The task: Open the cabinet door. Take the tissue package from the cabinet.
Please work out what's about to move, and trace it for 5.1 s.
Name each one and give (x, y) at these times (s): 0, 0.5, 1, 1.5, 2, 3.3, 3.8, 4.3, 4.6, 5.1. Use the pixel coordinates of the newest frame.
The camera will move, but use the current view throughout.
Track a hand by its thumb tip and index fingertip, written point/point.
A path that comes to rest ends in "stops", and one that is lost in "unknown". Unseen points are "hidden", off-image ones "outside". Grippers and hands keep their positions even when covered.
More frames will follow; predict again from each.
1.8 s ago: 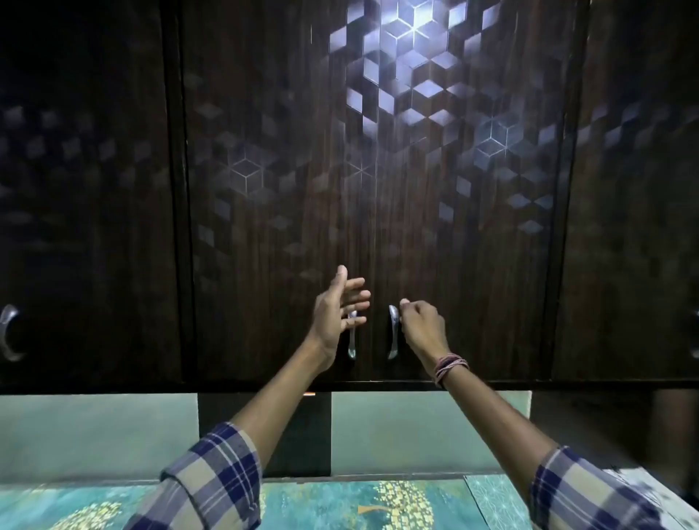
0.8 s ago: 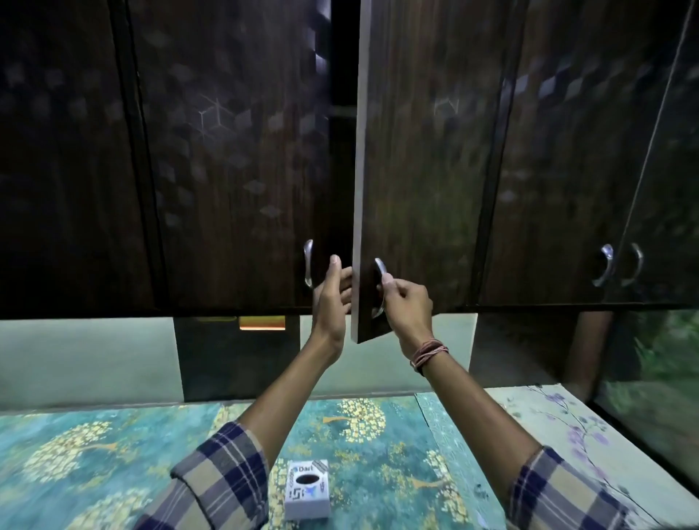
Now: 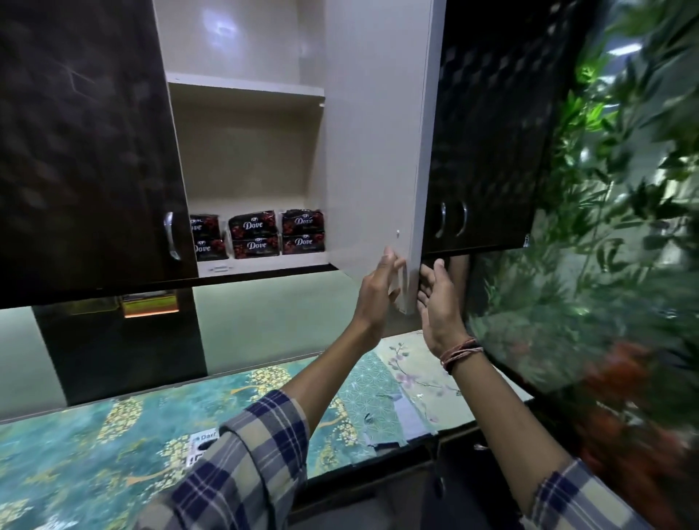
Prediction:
dark wooden cabinet door: (379, 109) (348, 161) stops
dark wooden cabinet door: (82, 115) (82, 115) (82, 115) (74, 122) outside outside stops
black and white Dove plastic tissue package: (204, 226) (204, 226) (204, 226) (204, 226) (204, 226) (204, 226) (204, 226) (204, 226) (204, 226) (190, 226)
left hand: (392, 250)/(403, 254) (215, 231)/(240, 239) (130, 218)/(158, 226) (123, 231)/(161, 236) outside (33, 226)/(70, 233) (102, 202)/(134, 215) (114, 193)/(140, 205) (118, 193)/(140, 202) (124, 191)/(146, 201)
right hand: (438, 261)/(410, 265) (311, 247)/(296, 257) (203, 233)/(196, 241) (188, 252)/(174, 259) (29, 283)/(9, 309) (147, 217)/(131, 238) (214, 199)/(210, 212) (200, 194)/(214, 197) (192, 210)/(206, 208) (185, 221)/(204, 218)

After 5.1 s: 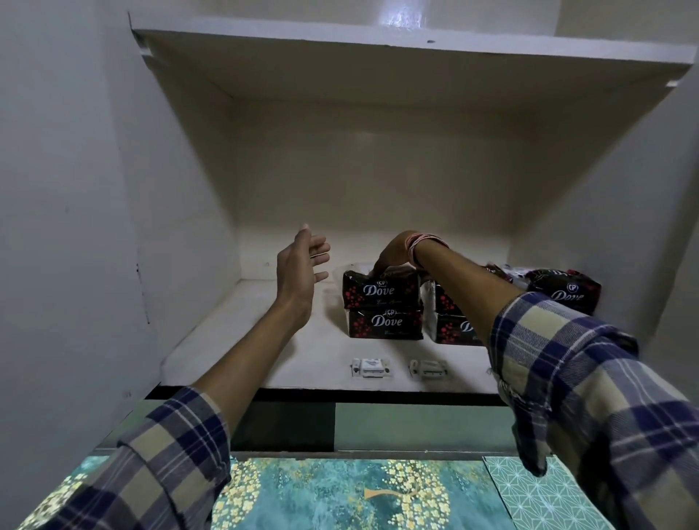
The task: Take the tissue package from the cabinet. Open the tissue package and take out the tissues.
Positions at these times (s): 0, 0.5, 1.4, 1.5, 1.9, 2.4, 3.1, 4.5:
black and white Dove plastic tissue package: (381, 287) (366, 276) (394, 510) (399, 529) outside outside outside outside
left hand: (305, 229)/(327, 242) (298, 233)/(320, 246) (280, 506)/(316, 496) outside/(322, 523) outside outside outside outside
right hand: (372, 275)/(391, 268) (366, 275)/(373, 266) outside/(422, 473) outside/(424, 503) outside outside outside outside

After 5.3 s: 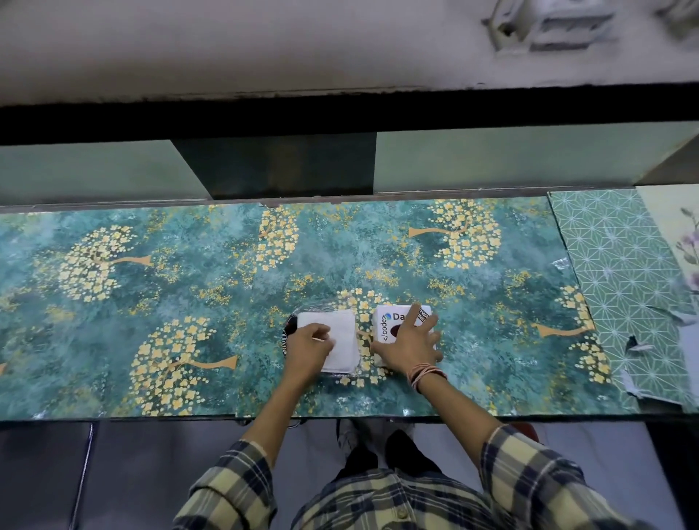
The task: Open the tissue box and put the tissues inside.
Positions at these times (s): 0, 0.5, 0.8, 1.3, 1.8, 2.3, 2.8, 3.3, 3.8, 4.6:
white Dart tissue box with oval opening: (400, 330) (417, 325) (416, 331) (417, 337) (418, 346) stops
square gray tissue box lid with four black feet: hidden (392, 323) (387, 327) (375, 325) (374, 332) (402, 297) (414, 287) stops
left hand: (330, 341)/(328, 332) (398, 322)/(404, 309) (390, 323)/(401, 316) (372, 318)/(379, 321) (367, 322)/(378, 326) (342, 304)/(346, 302) (315, 341)/(315, 330) (306, 346)/(302, 343) (315, 344)/(309, 351) (336, 335)/(329, 335)
right hand: (370, 344)/(417, 306) (422, 330)/(419, 306) (426, 335)/(418, 309) (448, 345)/(432, 346) (461, 349)/(455, 361) (426, 303)/(425, 308) (430, 292)/(433, 293) (354, 335)/(355, 333) (347, 334)/(353, 326) (349, 341)/(352, 336)

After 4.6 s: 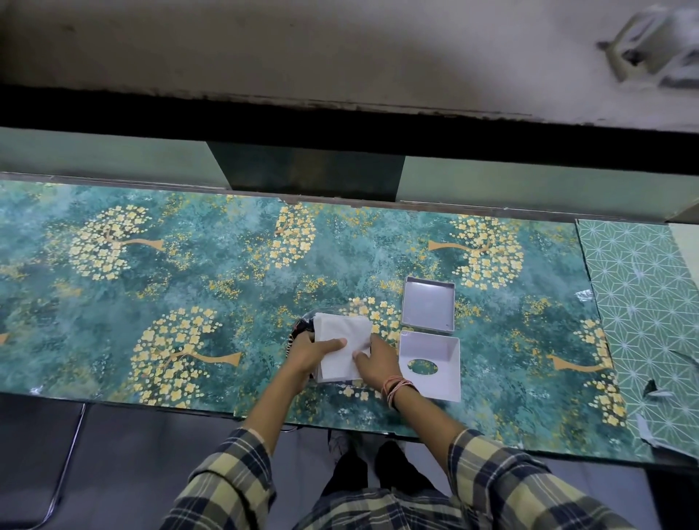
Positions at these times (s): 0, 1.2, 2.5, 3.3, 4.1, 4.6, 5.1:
stack of white tissues: (342, 346) (440, 377) (451, 364) (450, 369) (445, 367) stops
left hand: (345, 345)/(338, 344) (406, 360)/(402, 360) (418, 375)/(426, 361) (416, 363)/(419, 350) (413, 367)/(420, 355) (409, 371)/(415, 366) (413, 376)/(419, 352)
right hand: (358, 352)/(360, 347) (434, 359)/(430, 355) (448, 346)/(443, 353) (457, 349)/(442, 352) (447, 374)/(442, 361) (443, 382)/(437, 370) (444, 377)/(442, 348)

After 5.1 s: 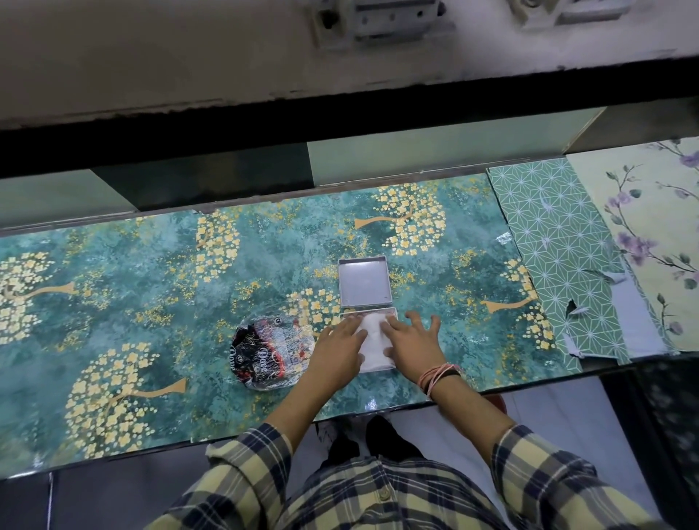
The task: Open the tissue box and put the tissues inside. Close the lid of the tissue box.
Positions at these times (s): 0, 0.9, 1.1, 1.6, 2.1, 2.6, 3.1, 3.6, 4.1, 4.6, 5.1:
stack of white tissues: (374, 340) (371, 340) (373, 345) (373, 345) (373, 345) (373, 345) hidden hidden hidden hidden (359, 315)
white Dart tissue box with oval opening: (374, 346) (374, 346) (374, 346) (374, 346) (374, 346) (374, 346) (374, 346) (374, 346) (372, 344) (382, 323) (362, 326)
square gray tissue box lid with four black feet: (365, 282) (365, 282) (365, 282) (365, 279) (357, 274) (374, 309) (373, 338) (373, 339) (372, 339) (380, 294) hidden
left hand: (359, 354)/(362, 330) (362, 358)/(359, 333) (361, 348)/(358, 334) (350, 344)/(345, 333) (358, 272)/(367, 286) (350, 313)/(360, 308) (352, 338)/(353, 347) (350, 340)/(339, 347) (346, 341)/(343, 340) (343, 327)/(347, 308) (342, 323)/(337, 322)
right hand: (388, 348)/(383, 320) (384, 355)/(385, 323) (393, 301)/(396, 308) (388, 290)/(397, 298) (381, 295)/(384, 293) (402, 308)/(397, 306) (396, 341)/(399, 348) (393, 342)/(406, 347) (395, 342)/(399, 331) (406, 298)/(402, 307) (385, 318)/(389, 311)

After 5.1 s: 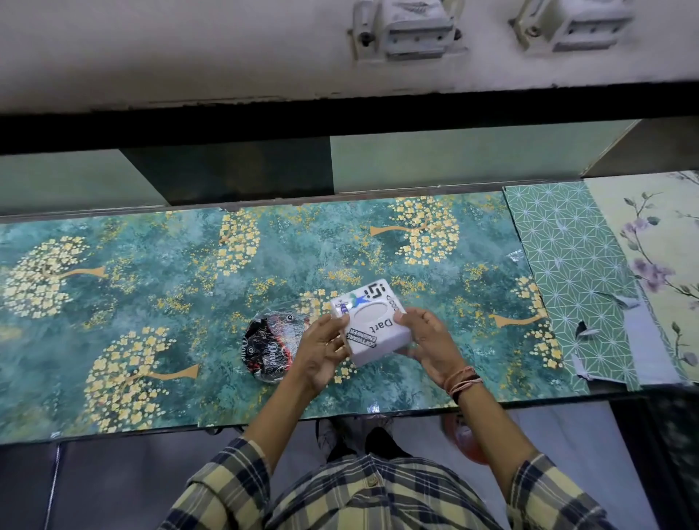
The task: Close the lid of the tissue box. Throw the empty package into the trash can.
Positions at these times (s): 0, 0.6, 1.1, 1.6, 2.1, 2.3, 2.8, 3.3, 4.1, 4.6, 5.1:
black and white Dove plastic tissue package: (274, 345) (274, 345) (274, 345) (274, 345) (274, 345) (287, 342) (288, 328) (378, 382) (500, 509) (490, 473) (488, 435)
white Dart tissue box with oval opening: (371, 321) (387, 362) (375, 325) (369, 322) (369, 320) (369, 320) (369, 320) (369, 320) (369, 320) (369, 320) hidden
left hand: (351, 322)/(347, 320) (366, 349)/(374, 338) (353, 323)/(359, 328) (347, 318)/(355, 326) (312, 312)/(310, 306) (271, 339)/(255, 315) (257, 329)/(262, 316) (350, 381)/(368, 378) (474, 520)/(486, 475) (474, 467)/(479, 463) (474, 426)/(481, 432)
right hand: (393, 319)/(398, 314) (387, 328)/(380, 322) (397, 321)/(385, 321) (390, 317)/(379, 318) (409, 309)/(407, 307) (409, 308)/(406, 302) (363, 325)/(372, 315) (405, 368)/(395, 365) (499, 505)/(504, 494) (489, 480)/(491, 481) (494, 447)/(496, 441)

